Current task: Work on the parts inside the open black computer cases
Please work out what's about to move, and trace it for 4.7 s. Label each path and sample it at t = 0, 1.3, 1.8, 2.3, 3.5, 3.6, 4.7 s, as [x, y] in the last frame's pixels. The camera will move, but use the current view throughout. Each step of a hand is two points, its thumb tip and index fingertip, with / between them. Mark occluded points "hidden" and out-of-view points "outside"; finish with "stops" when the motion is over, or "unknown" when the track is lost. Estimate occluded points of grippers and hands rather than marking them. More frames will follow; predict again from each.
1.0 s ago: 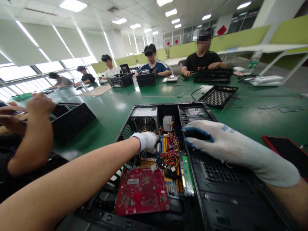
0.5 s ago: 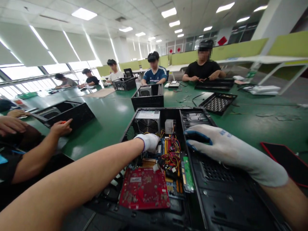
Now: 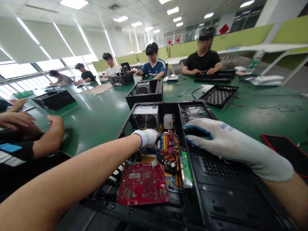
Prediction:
black computer case with red graphics card: [166, 164] [166, 161] [137, 148] [97, 137] [76, 115] stops
black computer case with dark motherboard: [145, 94] [145, 94] [145, 94] [145, 94] [141, 118] [143, 126] [158, 167]
round CPU cooler with black fan and metal fins: hidden hidden hidden hidden [132, 111] [132, 111] [148, 143]
left hand: [154, 150]/[157, 141] [165, 148]/[162, 143] [120, 207]/[120, 211] unknown
right hand: [186, 138]/[183, 129] [220, 133]/[212, 121] [161, 132]/[163, 122] [108, 125]/[114, 121] [141, 125]/[150, 122] [145, 139]/[153, 135] [151, 155]/[151, 139]

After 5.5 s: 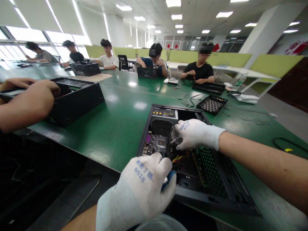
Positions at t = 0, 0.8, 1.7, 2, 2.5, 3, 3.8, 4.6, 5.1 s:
black computer case with dark motherboard: [183, 157] [189, 156] [195, 157] [195, 156] [194, 158] [194, 158] [190, 160] [188, 160] [187, 160]
round CPU cooler with black fan and metal fins: [177, 135] [185, 128] [189, 132] stops
left hand: [170, 173]/[166, 177] [170, 174]/[164, 176] [161, 150]/[165, 140] [160, 148]/[164, 139] [160, 147]/[163, 140] stops
right hand: [177, 146]/[178, 131] [181, 128]/[184, 123] [189, 133]/[188, 126] stops

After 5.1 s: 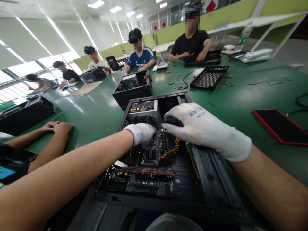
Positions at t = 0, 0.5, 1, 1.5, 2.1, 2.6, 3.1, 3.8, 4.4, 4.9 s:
black computer case with dark motherboard: [161, 159] [162, 159] [163, 158] [163, 157] [167, 151] [153, 142] [108, 133] [58, 123] stops
black computer case with green motherboard: [132, 89] [132, 89] [132, 89] [132, 89] [132, 89] [132, 89] [132, 89] [132, 94] [133, 124] [142, 152]
left hand: [150, 142]/[152, 136] [151, 143]/[153, 136] [150, 146]/[155, 136] [150, 146]/[154, 137] [162, 135]/[160, 129] [107, 175]/[108, 176] [111, 161]/[115, 159] [124, 160]/[128, 160] [112, 162]/[117, 161] [133, 187]/[131, 187]
right hand: [165, 126]/[167, 116] [165, 126]/[168, 116] [164, 126]/[167, 115] [164, 126]/[167, 116] [186, 121]/[197, 101] [167, 127]/[175, 109] unknown

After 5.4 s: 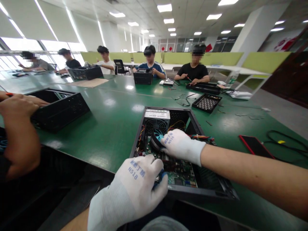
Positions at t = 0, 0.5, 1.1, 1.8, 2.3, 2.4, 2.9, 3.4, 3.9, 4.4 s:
black computer case with green motherboard: [176, 154] [175, 154] [176, 155] [188, 154] [195, 151] [196, 150] [199, 147] [201, 147] [204, 146] [202, 151]
CPU cooler with teal fan: [159, 141] [174, 133] [175, 127] [189, 125] [194, 126] [194, 126] [195, 127] [196, 127] [197, 127] [199, 125]
left hand: [161, 174]/[159, 175] [163, 174]/[159, 177] [164, 174]/[159, 177] [170, 154]/[167, 144] [161, 149]/[164, 142] [162, 149]/[164, 142] [162, 148]/[163, 141] [161, 147]/[162, 142] [161, 150]/[163, 141] [164, 152]/[166, 140]
right hand: [161, 149]/[166, 146] [173, 144]/[177, 142] [175, 132]/[178, 131] [183, 122]/[185, 120] [182, 126]/[183, 123] [181, 127]/[182, 124] [182, 127]/[182, 125] [182, 127]/[182, 126] [181, 128]/[182, 126] [182, 127]/[183, 124]

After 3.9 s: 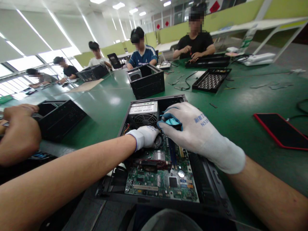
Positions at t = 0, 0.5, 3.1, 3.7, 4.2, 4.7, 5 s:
black computer case with green motherboard: [163, 157] [157, 164] hidden [51, 121] stops
black computer case with green RAM stick: [146, 81] [146, 81] [146, 81] [145, 81] [150, 88] [162, 118] [161, 122]
CPU cooler with teal fan: [173, 123] [169, 120] [54, 102] [54, 102] [54, 102] hidden hidden
left hand: [155, 145]/[158, 135] [157, 149]/[160, 134] [118, 154]/[120, 154] [75, 114]/[81, 115] [116, 149]/[117, 150] [119, 153]/[120, 155] [115, 149]/[117, 148]

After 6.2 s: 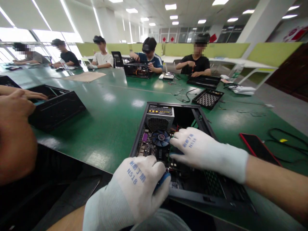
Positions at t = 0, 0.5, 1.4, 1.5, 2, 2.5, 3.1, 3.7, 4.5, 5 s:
black computer case with green RAM stick: [180, 154] [182, 157] [181, 156] [181, 156] [182, 156] [191, 158] [208, 156] [212, 157] [213, 157] [215, 157]
CPU cooler with dark blue fan: [161, 138] [160, 138] [180, 126] [180, 125] [182, 123] [189, 127] [192, 129] stops
left hand: [166, 176]/[159, 181] [166, 176]/[158, 182] [165, 175]/[159, 181] [165, 175]/[159, 181] [165, 174]/[159, 180] [163, 146]/[166, 141] [156, 147]/[163, 136] [158, 144]/[161, 138] stops
right hand: [171, 155]/[173, 147] [169, 148]/[167, 147] [185, 134]/[183, 133] [185, 132]/[183, 131] [177, 125]/[181, 123] [186, 127]/[184, 124] [187, 130]/[185, 127] stops

